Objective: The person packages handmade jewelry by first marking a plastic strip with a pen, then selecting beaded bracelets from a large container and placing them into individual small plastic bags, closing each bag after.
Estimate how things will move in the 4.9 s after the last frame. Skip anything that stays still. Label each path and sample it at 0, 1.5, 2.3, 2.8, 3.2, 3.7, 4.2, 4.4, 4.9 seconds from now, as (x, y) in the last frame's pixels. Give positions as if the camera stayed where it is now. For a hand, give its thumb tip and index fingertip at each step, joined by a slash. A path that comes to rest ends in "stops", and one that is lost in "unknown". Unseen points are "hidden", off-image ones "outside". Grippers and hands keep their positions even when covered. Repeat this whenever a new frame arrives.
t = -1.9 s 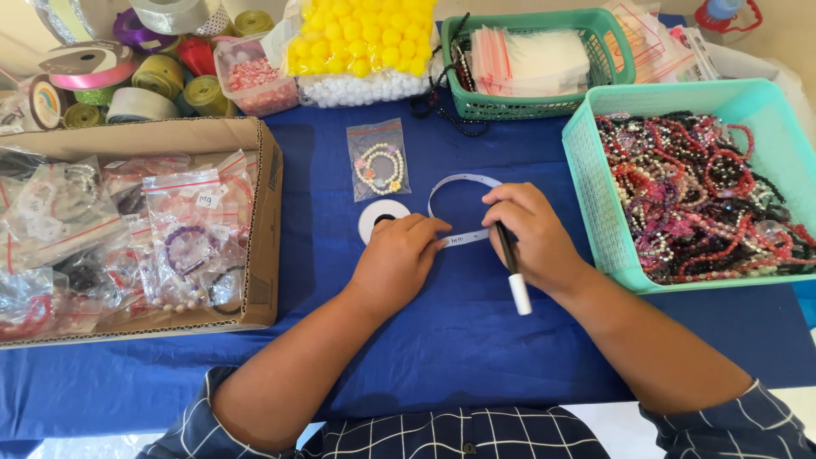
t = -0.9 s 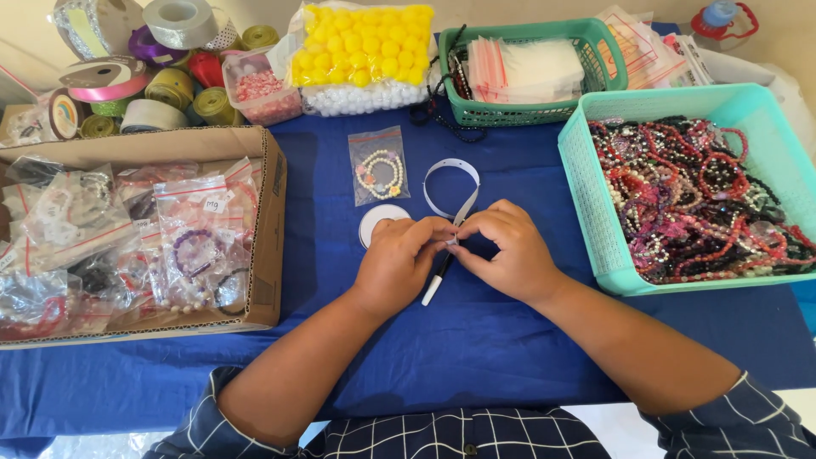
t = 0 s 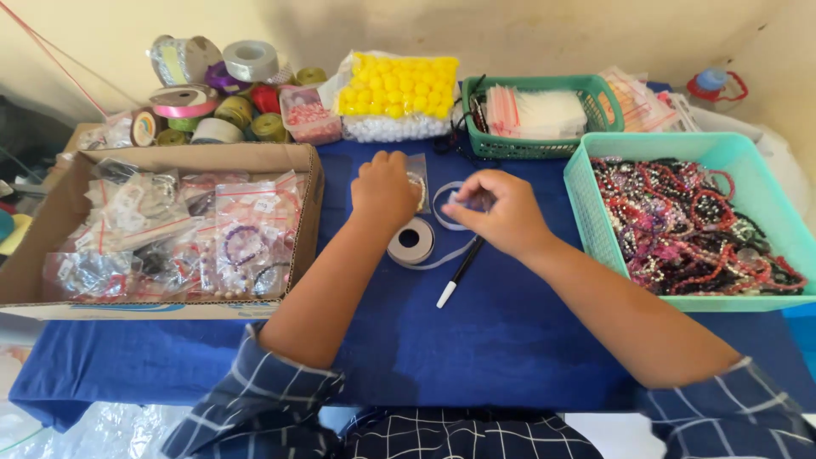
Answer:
zip bag with white pearl bracelet: (411, 185) (412, 184) (414, 182) (416, 179) (415, 167) (343, 159) (261, 243) stops
small white label sticker: (454, 200) (417, 155) (420, 150) (417, 147) (416, 138) hidden hidden hidden hidden
left hand: (422, 191)/(407, 158) (405, 142)/(402, 145) (413, 148)/(402, 138) (412, 147)/(399, 136) (388, 143)/(390, 140) (399, 161)/(402, 152) (351, 210)/(341, 193) (406, 192)/(406, 181) (426, 280)/(440, 231)
right hand: (449, 211)/(464, 201) (423, 155)/(425, 142) (422, 150)/(438, 126) (418, 160)/(434, 132) (420, 155)/(432, 143) (360, 144)/(361, 133) (329, 204)/(319, 187) (379, 205)/(373, 192) (471, 283)/(456, 272)

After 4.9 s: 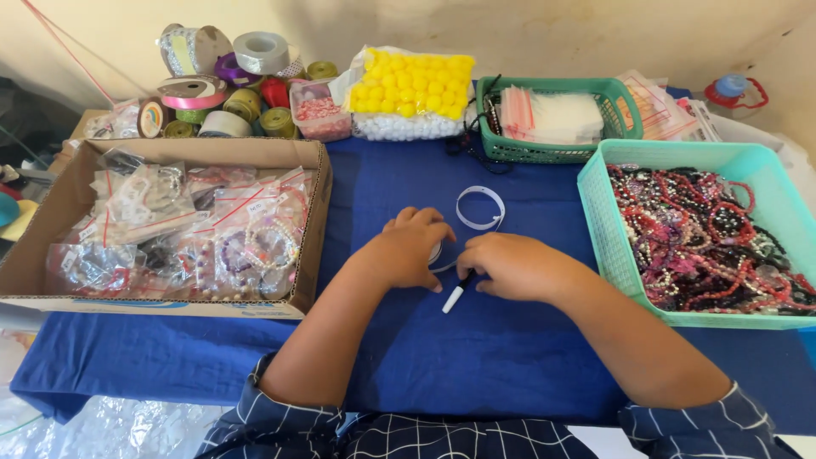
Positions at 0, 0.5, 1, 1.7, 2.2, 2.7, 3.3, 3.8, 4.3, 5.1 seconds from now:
black marker with white cap: (460, 287) (458, 266) (439, 188) (440, 176) (438, 170) (469, 138) (466, 145) (433, 142) (420, 147) (420, 147)
white label tape roll: (431, 250) (430, 241) (392, 163) (373, 163) stops
left hand: (436, 286)/(452, 236) (431, 262)/(441, 232) (405, 183)/(398, 157) (431, 184)/(434, 169) (429, 178)/(432, 171) (427, 174)/(424, 165) (429, 174)/(427, 169) (392, 155)/(393, 144) (386, 166)/(385, 145) (457, 201)/(464, 181)
right hand: (482, 291)/(467, 279) (473, 270)/(467, 263) (453, 192)/(447, 186) (441, 181)/(446, 177) (441, 179)/(450, 175) (484, 131)/(486, 125) (475, 139)/(477, 139) (458, 155)/(473, 143) (459, 163)/(470, 149) (520, 111)/(542, 115)

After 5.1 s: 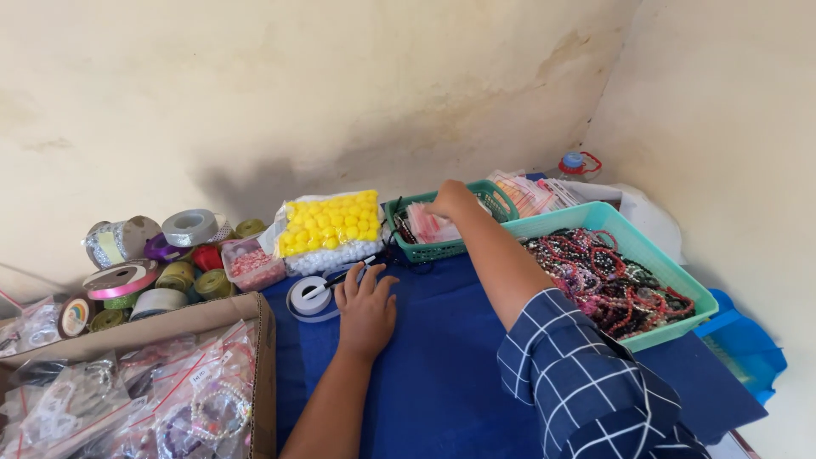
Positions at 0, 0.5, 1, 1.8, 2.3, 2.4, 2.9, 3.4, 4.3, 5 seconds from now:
small clear zip bag: hidden hidden (442, 212) (403, 271) (403, 280) (400, 278) (397, 288) (401, 290) (394, 288) (394, 291)
left hand: (392, 300)/(394, 280) (389, 298)/(391, 282) (387, 296)/(389, 281) (397, 293)/(399, 295) (399, 298)/(394, 299) (399, 297)/(394, 298) (389, 296)/(382, 301) (399, 300)/(394, 290) (393, 300)/(389, 280) (400, 302)/(398, 275)
right hand: (426, 210)/(445, 210) (434, 213)/(435, 218) (440, 210)/(437, 210) (402, 300)/(408, 297) (405, 298)/(408, 295) (405, 298)/(408, 296) (413, 294)/(407, 292) (420, 290)/(407, 289) (410, 285)/(413, 283) (406, 304)/(408, 298)

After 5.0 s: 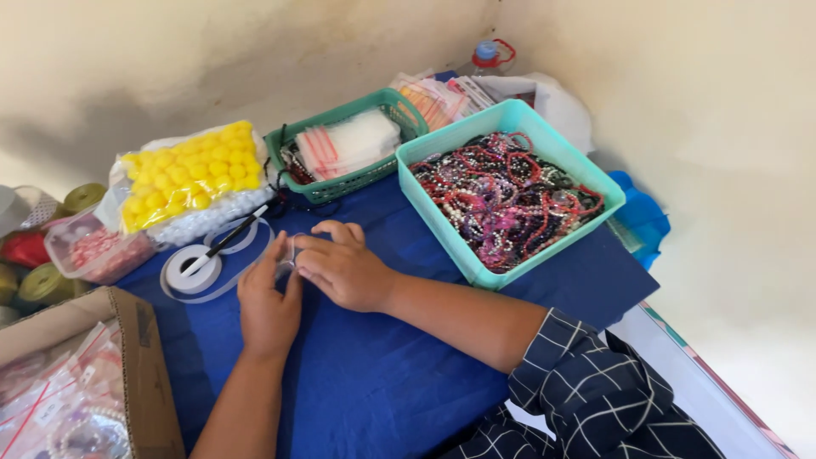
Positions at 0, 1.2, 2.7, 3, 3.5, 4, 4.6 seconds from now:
red beaded bracelet: hidden hidden (516, 166) (481, 161) (389, 176) (329, 242) (325, 246)
left hand: (300, 268)/(290, 238) (303, 264)/(297, 245) (297, 265)/(292, 251) (299, 263)/(293, 251) (293, 263)/(289, 251) (288, 261)/(268, 240) (297, 285)/(296, 259)
right hand: (303, 274)/(303, 265) (304, 286)/(301, 258) (507, 125)/(500, 145) (483, 123)/(473, 138) (381, 174)/(373, 144) (331, 231)/(327, 217) (337, 232)/(325, 231)

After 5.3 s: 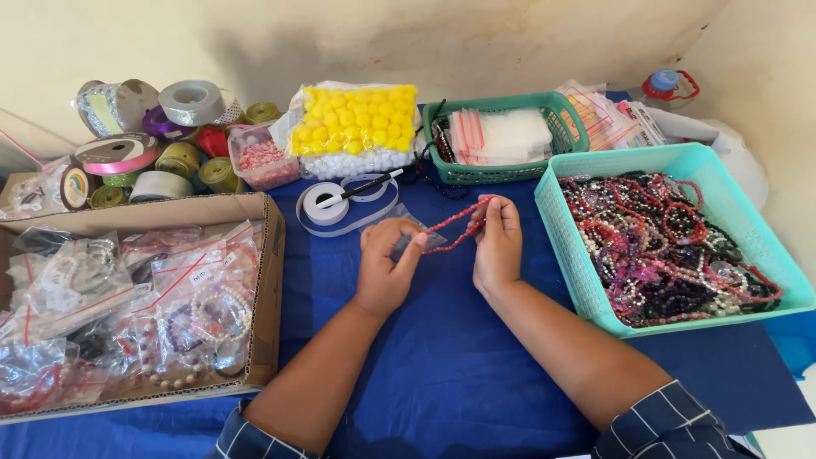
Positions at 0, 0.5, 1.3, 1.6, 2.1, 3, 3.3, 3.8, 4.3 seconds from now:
small clear zip bag: (411, 229) (420, 254) (400, 234) (404, 243) (424, 259) (433, 266) (426, 268) stops
red beaded bracelet: (456, 226) (429, 241) (431, 243) (426, 243) (439, 225) (468, 213) (462, 212) (446, 225) (450, 220)
left hand: (425, 240)/(421, 241) (410, 229)/(408, 234) (436, 250)/(434, 240) (412, 229)/(422, 234) (417, 233)/(414, 214) (430, 258)/(426, 242) (419, 240)/(418, 237) stops
right hand: (495, 201)/(480, 199) (445, 223)/(440, 215) (441, 228)/(443, 226) (430, 240)/(428, 224) (460, 211)/(451, 214) (471, 205)/(465, 200) (465, 207)/(455, 199) (451, 214)/(448, 202) (453, 212)/(449, 198)

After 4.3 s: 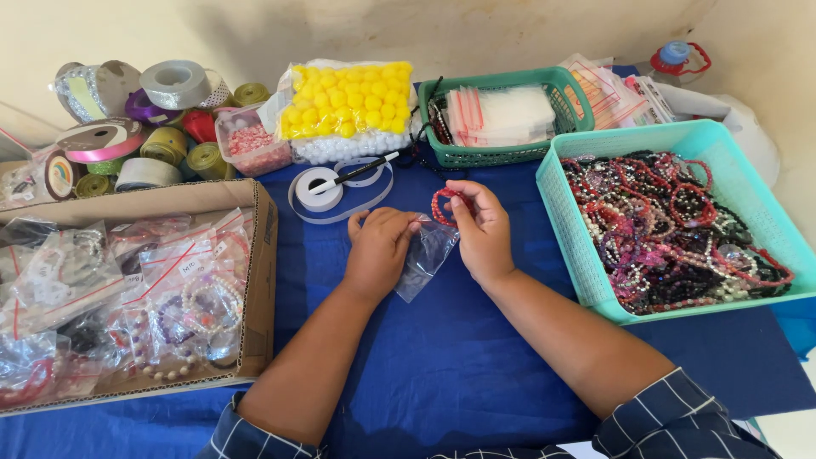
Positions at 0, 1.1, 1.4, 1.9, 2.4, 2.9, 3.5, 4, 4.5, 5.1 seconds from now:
small clear zip bag: (425, 258) (420, 255) (420, 253) (420, 246) (426, 255) (433, 239) (433, 251) (434, 252) (425, 238) (412, 208)
red beaded bracelet: (450, 208) (441, 224) (433, 227) (424, 229) (430, 244) (438, 241) (435, 254) (435, 255) (428, 243) (415, 219)
left hand: (418, 226)/(420, 222) (418, 227)/(421, 221) (421, 228)/(421, 219) (415, 218)/(414, 207) (411, 222)/(407, 217) (407, 216)/(407, 215) (414, 221)/(416, 220) (418, 220)/(418, 221) (397, 210)/(404, 212) (408, 221)/(393, 190)
right hand: (453, 199)/(449, 185) (437, 211)/(438, 204) (447, 213)/(434, 208) (443, 212)/(437, 198) (451, 203)/(450, 193) (450, 203)/(450, 202) (428, 224)/(426, 220) (429, 221)/(430, 221) (450, 205)/(449, 204) (466, 199)/(461, 182)

